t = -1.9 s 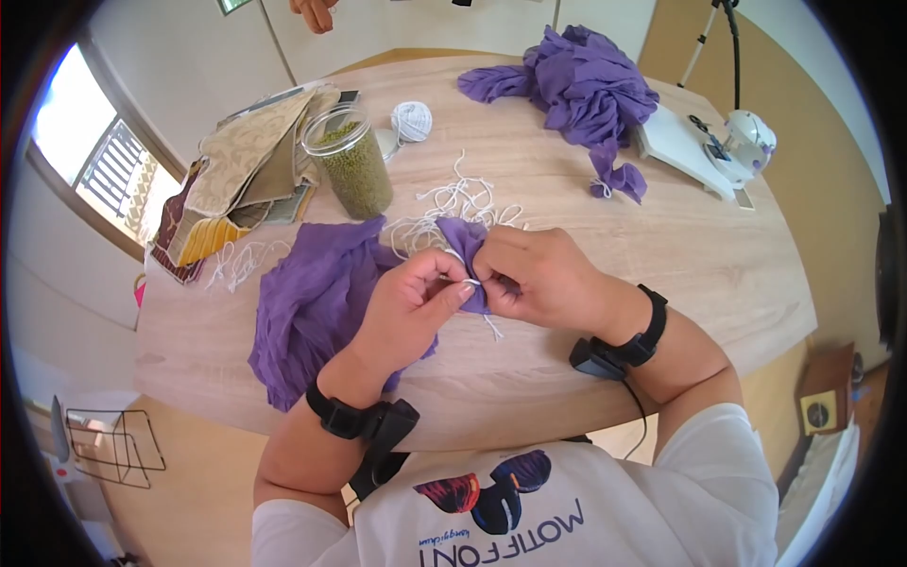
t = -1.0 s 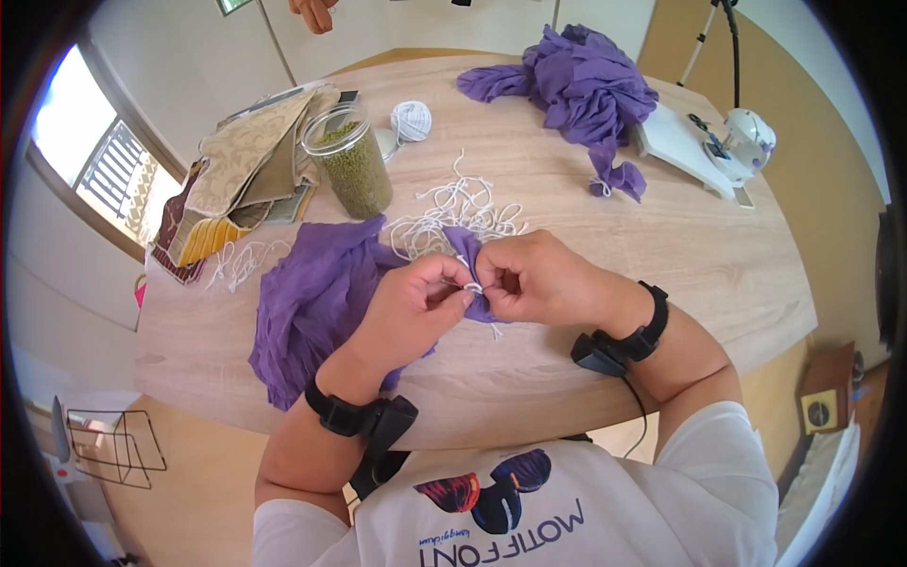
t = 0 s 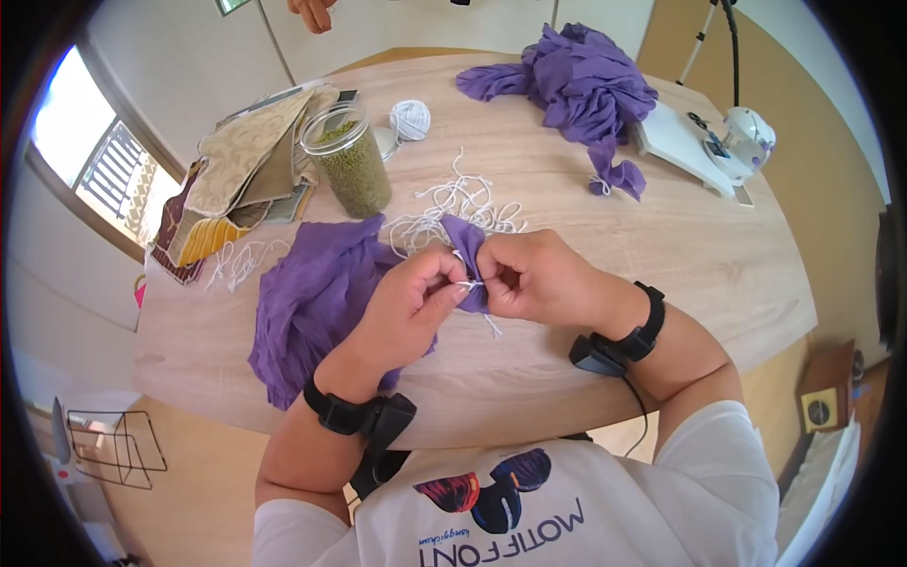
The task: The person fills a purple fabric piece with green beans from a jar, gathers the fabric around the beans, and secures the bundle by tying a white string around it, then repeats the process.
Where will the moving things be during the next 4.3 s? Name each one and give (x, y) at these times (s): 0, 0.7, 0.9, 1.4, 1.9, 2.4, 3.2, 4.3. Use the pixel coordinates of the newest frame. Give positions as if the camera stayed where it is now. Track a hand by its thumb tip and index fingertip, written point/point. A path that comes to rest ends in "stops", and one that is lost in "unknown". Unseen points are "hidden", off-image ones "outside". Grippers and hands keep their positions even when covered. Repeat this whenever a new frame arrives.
purple fabric bundle: (471, 266) (461, 248) (466, 245) (459, 236) (458, 242) (460, 247) (453, 249) (448, 264)
piece of white string: (471, 283) (460, 267) (467, 259) (458, 256) (459, 263) (458, 264) (450, 272) (445, 283)
left hand: (458, 294)/(458, 284) (458, 280)/(455, 262) (457, 285)/(452, 257) (453, 274)/(434, 238) (450, 276)/(447, 266) (441, 263)/(441, 257) (417, 244)/(424, 234) (418, 250)/(426, 254)
right hand: (491, 287)/(497, 276) (481, 273)/(475, 258) (483, 270)/(485, 256) (477, 260)/(476, 250) (474, 264)/(475, 262) (482, 274)/(488, 272) (477, 282)/(487, 278) (474, 271)/(481, 274)

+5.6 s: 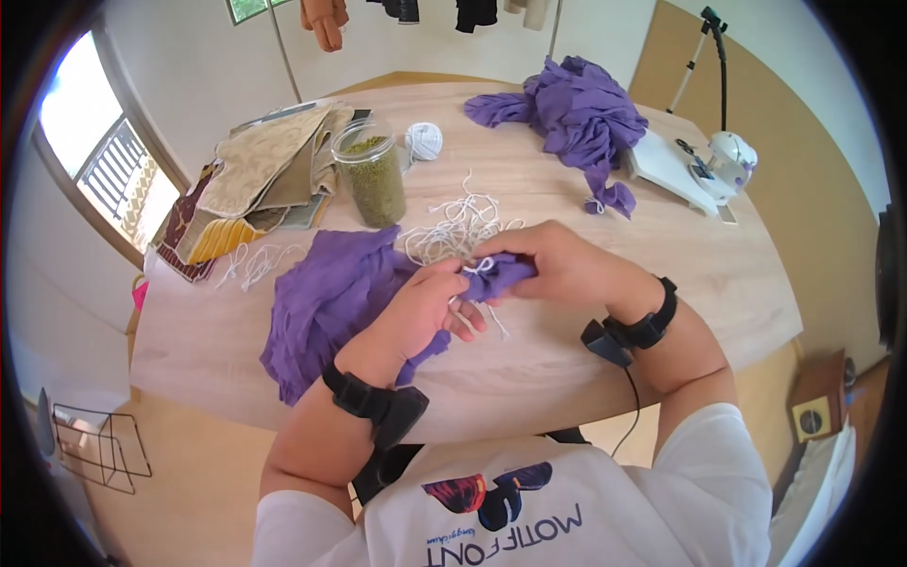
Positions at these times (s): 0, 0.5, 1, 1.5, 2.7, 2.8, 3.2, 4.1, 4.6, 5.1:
purple fabric bundle: (492, 276) (476, 258) (473, 269) (482, 268) (512, 259) (532, 247) (631, 226) (587, 192) stops
piece of white string: (478, 268) (467, 285) hidden hidden (493, 268) (508, 254) (621, 235) (578, 192) stops
purple fabric piece: (335, 295) (335, 295) (335, 295) (335, 295) (335, 295) (335, 295) (335, 295) (335, 295) (335, 295) (347, 311)
left hand: (467, 282)/(486, 272) (489, 295)/(488, 288) (481, 302)/(483, 267) (473, 287)/(479, 262) (496, 309)/(493, 261) (491, 308)/(488, 253) (490, 304)/(494, 283) (480, 295)/(485, 282) (480, 300)/(486, 290) (523, 410)/(515, 403)
right hand: (509, 294)/(479, 251) (512, 204)/(493, 166) (506, 262)/(497, 245) (534, 255)/(517, 196) (511, 259)/(507, 251) (531, 249)/(527, 241) (633, 223)/(627, 219) (588, 182)/(585, 169) (590, 138)/(589, 115) (400, 272)/(390, 260)

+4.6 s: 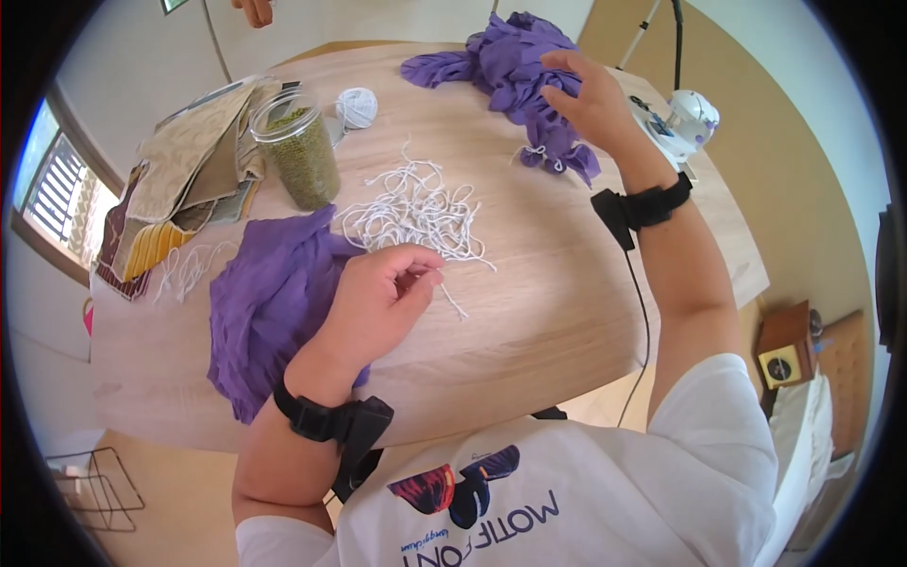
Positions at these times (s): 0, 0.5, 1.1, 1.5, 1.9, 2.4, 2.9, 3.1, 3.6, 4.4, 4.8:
purple fabric piece: (278, 292) (298, 302) (279, 269) (350, 266) (342, 262) (305, 205) (287, 287) (293, 403) (354, 276) (316, 244) (314, 227)
left hand: (433, 283)/(438, 271) (502, 416)/(491, 411) (318, 389)/(327, 371) (248, 325)/(269, 282) (319, 302)/(333, 298) (289, 322)/(290, 272) (163, 385)/(182, 315) (219, 376)/(253, 331) (343, 270)/(354, 227) (305, 239)/(299, 200) (291, 240)/(281, 199)
right hand: (547, 92)/(545, 67) (336, 263)/(324, 250) (218, 230)/(210, 233) (300, 281)/(278, 268) (350, 307)/(327, 274) (335, 248)/(310, 152) (232, 361)/(205, 331) (274, 497)/(230, 456) (298, 201)/(289, 189) (294, 175)/(285, 134) (310, 134)/(277, 110)

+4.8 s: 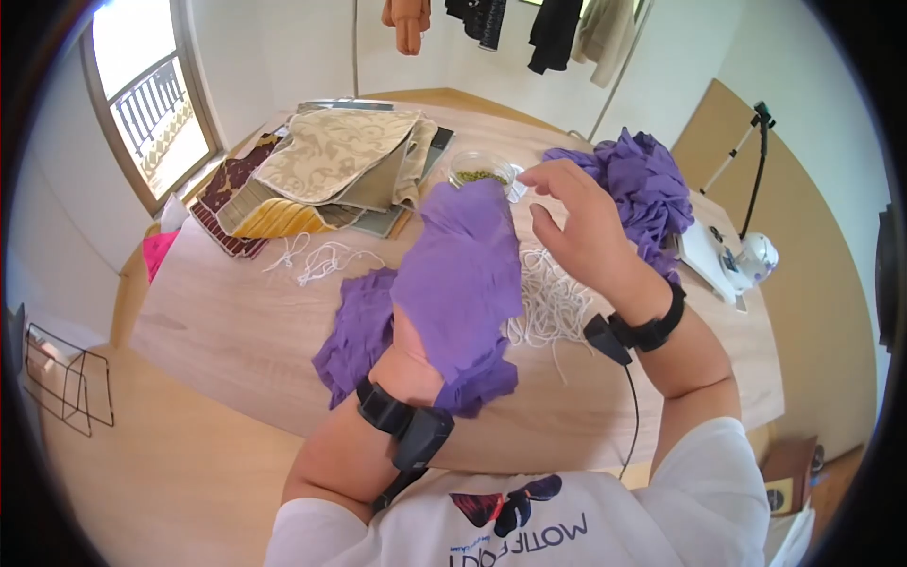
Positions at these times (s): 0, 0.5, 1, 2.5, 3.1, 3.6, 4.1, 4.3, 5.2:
purple fabric piece: (461, 274) (458, 284) (458, 286) (459, 289) (450, 300) (447, 297) (455, 297) (464, 303) (454, 299)
handful of green beans: hidden hidden hidden (478, 140) (447, 282) (437, 282) (452, 282) (461, 286) (450, 284)
left hand: (501, 293)/(497, 257) (510, 271)/(497, 242) (510, 264)/(503, 266) (505, 261)/(500, 262) (478, 250)/(486, 238) (435, 248)/(455, 251) (496, 282)/(490, 262) (503, 288)/(497, 271) (459, 252)/(457, 256)
right hand: (536, 220)/(521, 190) (505, 199)/(497, 183) (480, 200)/(466, 190) (476, 172)/(468, 167) (457, 259)/(445, 257) (518, 367)/(510, 360) (524, 372)/(522, 365) (507, 308)/(511, 302) (472, 172)/(463, 166)

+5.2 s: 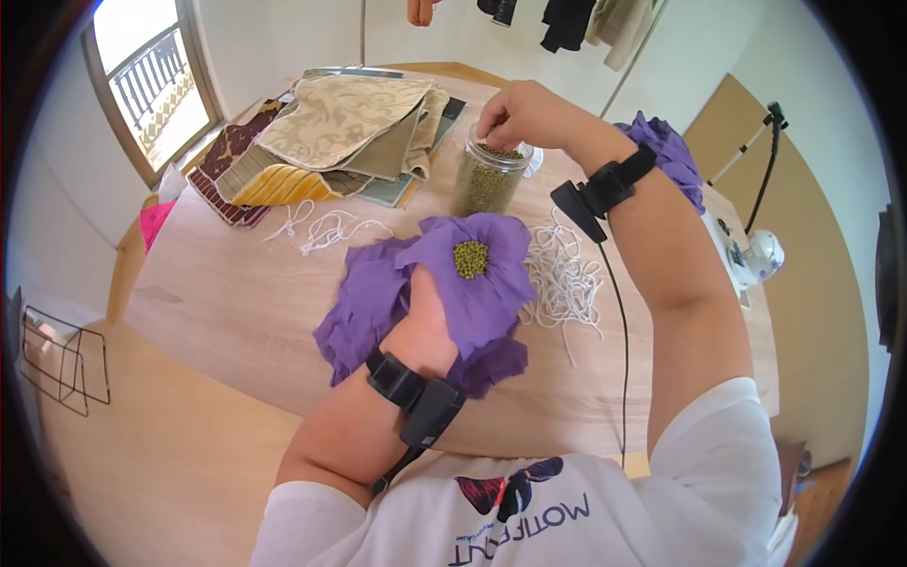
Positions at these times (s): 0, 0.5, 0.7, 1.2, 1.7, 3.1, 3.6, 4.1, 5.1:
purple fabric piece: (473, 274) (474, 286) (468, 275) (514, 320) (556, 291) (536, 280) (549, 293) (549, 282) (574, 286)
handful of green beans: (469, 258) (470, 264) (462, 257) (516, 310) hidden hidden hidden hidden hidden
left hand: (480, 224)/(478, 228) (477, 229)/(493, 223) (479, 219)/(493, 216) (561, 302)/(565, 289) (541, 279)/(572, 276) (516, 242)/(512, 256) (540, 320)/(535, 301) (537, 291)/(525, 292) (591, 296)/(584, 277)
right hand: (493, 142)/(483, 135) (485, 237)/(474, 229) (522, 247)/(513, 229) (515, 335)/(500, 264) (581, 294)/(565, 263) (561, 284)/(537, 275) (559, 293)/(543, 293) (568, 302)/(561, 289) (565, 362)/(534, 306)

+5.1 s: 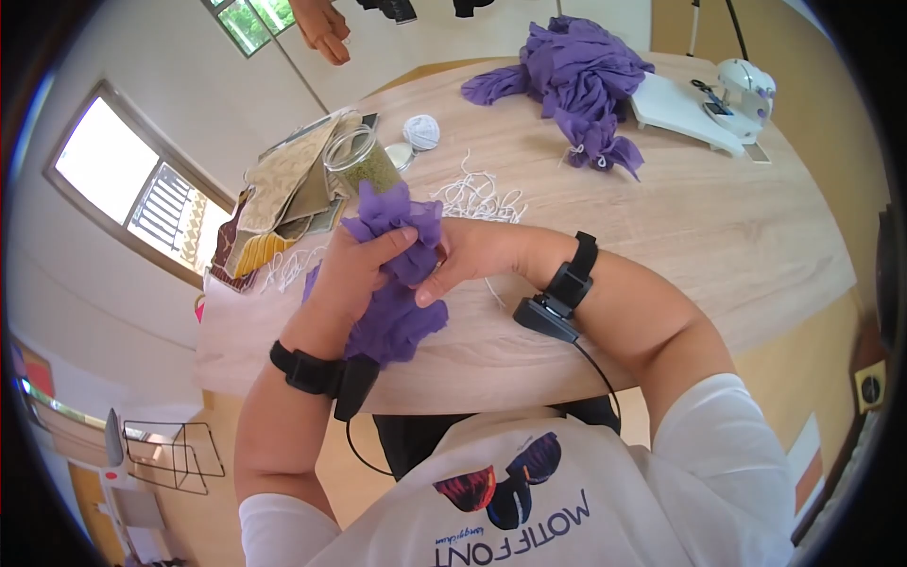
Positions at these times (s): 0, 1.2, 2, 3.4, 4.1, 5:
purple fabric piece: (398, 231) (402, 239) (450, 321) (397, 306) (421, 316) (432, 297)
left hand: (410, 234)/(413, 218) (399, 214)/(405, 209) (427, 331)/(425, 265) (366, 320)/(385, 306) (400, 340)/(394, 330) (419, 301)/(402, 315)
right hand: (421, 304)/(383, 263) (407, 287)/(412, 299) (419, 327)/(432, 336) (413, 327)/(396, 308) (425, 345)/(427, 346) (441, 316)/(445, 314)

